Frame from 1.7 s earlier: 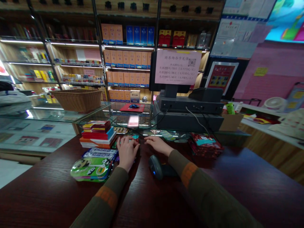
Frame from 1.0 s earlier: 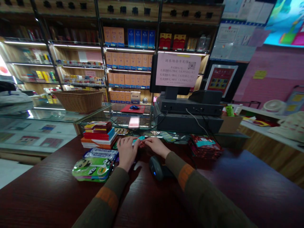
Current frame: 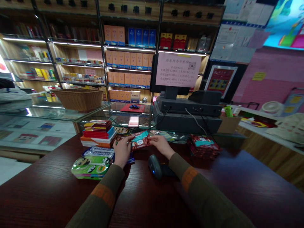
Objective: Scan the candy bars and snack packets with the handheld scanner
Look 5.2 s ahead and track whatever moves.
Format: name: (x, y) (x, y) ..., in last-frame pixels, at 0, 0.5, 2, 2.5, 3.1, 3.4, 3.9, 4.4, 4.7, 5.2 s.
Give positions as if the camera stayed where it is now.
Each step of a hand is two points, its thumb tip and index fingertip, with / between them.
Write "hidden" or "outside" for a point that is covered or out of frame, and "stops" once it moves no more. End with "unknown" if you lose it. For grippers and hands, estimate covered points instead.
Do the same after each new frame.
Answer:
red and teal snack packet: (140, 140) (155, 138) (154, 143) (156, 143) (156, 145) (151, 141) (144, 138) (140, 138) stops
left hand: (130, 142)/(133, 137) (147, 148)/(146, 133) (146, 143)/(143, 136) (149, 150)/(150, 133) (148, 151)/(151, 136) (144, 149)/(145, 134) (138, 147)/(138, 132) (134, 147)/(135, 132) stops
right hand: (150, 142)/(146, 139) (166, 145)/(163, 137) (167, 141)/(165, 145) (167, 139)/(165, 143) (167, 140)/(164, 140) (167, 142)/(166, 138) (166, 176)/(163, 156) (169, 177)/(164, 162) (166, 174)/(161, 160) (162, 177)/(158, 164)

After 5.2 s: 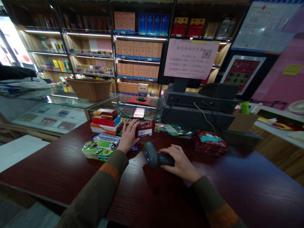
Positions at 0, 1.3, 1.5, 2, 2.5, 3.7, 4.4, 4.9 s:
red and teal snack packet: (144, 129) (145, 128) (147, 129) (152, 131) (153, 132) (159, 132) (171, 137) (194, 135)
left hand: (138, 137)/(140, 122) (140, 135)/(140, 121) (141, 136)/(141, 122) (143, 138)/(146, 125) (144, 139)/(147, 125) (146, 134)/(146, 134) (155, 132)/(157, 134) (173, 131)/(175, 132)
right hand: (162, 165)/(159, 153) (166, 155)/(162, 150) (168, 144)/(164, 142) (163, 133)/(162, 130) (162, 134)/(164, 135) (169, 132)/(169, 134) (177, 138)/(175, 136) (198, 136)/(194, 133)

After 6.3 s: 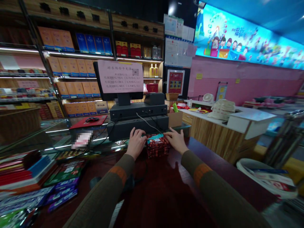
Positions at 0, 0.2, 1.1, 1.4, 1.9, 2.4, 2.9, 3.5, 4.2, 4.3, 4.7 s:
green and red snack packet: (67, 170) (67, 170) (67, 170) (67, 170) (67, 170) (67, 170) (67, 170) (71, 172) (88, 168) (91, 166) (103, 163)
left hand: (147, 139)/(148, 140) (147, 140)/(148, 141) (141, 141)/(146, 139) (135, 143)/(139, 141) (108, 153)/(115, 148) (80, 168)/(87, 162) (64, 176)/(67, 169) (64, 177)/(61, 171) (73, 178)/(79, 168) (76, 178)/(82, 168) (87, 177)/(94, 164)
right hand: (167, 135)/(163, 135) (167, 135)/(163, 135) (166, 137)/(162, 135) (162, 138)/(159, 135) (145, 146)/(140, 142) (127, 154)/(122, 152) (108, 161)/(104, 159) (94, 167)/(88, 166) (101, 169)/(92, 168) (102, 167)/(96, 167) (110, 159)/(107, 161)

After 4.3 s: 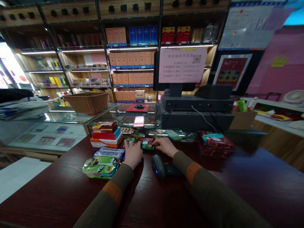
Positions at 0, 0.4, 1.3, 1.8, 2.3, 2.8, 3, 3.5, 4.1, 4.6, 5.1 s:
green and red snack packet: (145, 144) (156, 144) (162, 143) (158, 142) (157, 143) (154, 141) stops
black handheld barcode scanner: (164, 168) (164, 168) (164, 168) (164, 168) (164, 168) (164, 168) (164, 168) (166, 168) (167, 163) (170, 157) (170, 157)
left hand: (140, 149)/(142, 143) (147, 151)/(151, 143) (155, 144)/(152, 133) (154, 149)/(150, 131) (152, 150)/(151, 134) (149, 149)/(147, 134) (147, 149)/(146, 134) (145, 149)/(146, 134) stops
right hand: (156, 147)/(151, 146) (165, 143)/(162, 144) (174, 137)/(173, 139) (169, 137)/(168, 138) (168, 138)/(166, 136) (168, 143)/(166, 137) (170, 148)/(167, 143) (172, 182)/(167, 162) (173, 172)/(169, 158) (175, 167)/(171, 153) (174, 167)/(171, 155)

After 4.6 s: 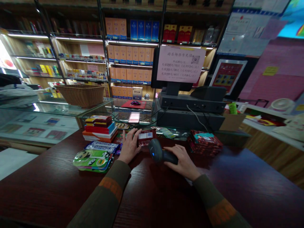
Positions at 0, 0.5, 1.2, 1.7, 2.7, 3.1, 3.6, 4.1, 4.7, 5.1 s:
green and red snack packet: (146, 137) (147, 136) (144, 137) (145, 137) (149, 138) (149, 137) (151, 136) (153, 135) (158, 141) (163, 139)
black handheld barcode scanner: (162, 154) (162, 154) (158, 162) stops
left hand: (139, 144)/(141, 130) (138, 144)/(141, 130) (138, 143)/(139, 129) (139, 143)/(140, 129) (142, 144)/(143, 130) (142, 144)/(143, 129) (141, 141)/(138, 128) (140, 139)/(140, 139) (146, 140)/(148, 140) (151, 139)/(153, 140)
right hand: (166, 162)/(163, 149) (166, 162)/(164, 151) (162, 173)/(158, 157) (161, 168)/(158, 156) (159, 139)/(157, 137) (159, 138)/(159, 139) (161, 137)/(161, 138) (165, 137)/(164, 138) (170, 141)/(167, 140) (175, 139)/(171, 137)

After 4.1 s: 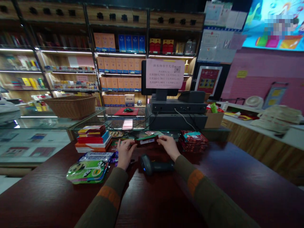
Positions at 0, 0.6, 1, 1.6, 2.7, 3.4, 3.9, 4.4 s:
green and red snack packet: (147, 139) (152, 144) (156, 141) (176, 134) (197, 132) (195, 134) stops
left hand: (135, 144)/(135, 144) (140, 145)/(142, 145) (144, 143)/(147, 144) (166, 135)/(167, 136) (185, 132)/(187, 133) (183, 134)/(186, 134) (175, 136)/(180, 135) (154, 141)/(158, 138)
right hand: (157, 140)/(157, 141) (162, 143)/(160, 142) (167, 140)/(163, 139) (188, 133)/(183, 131) unknown

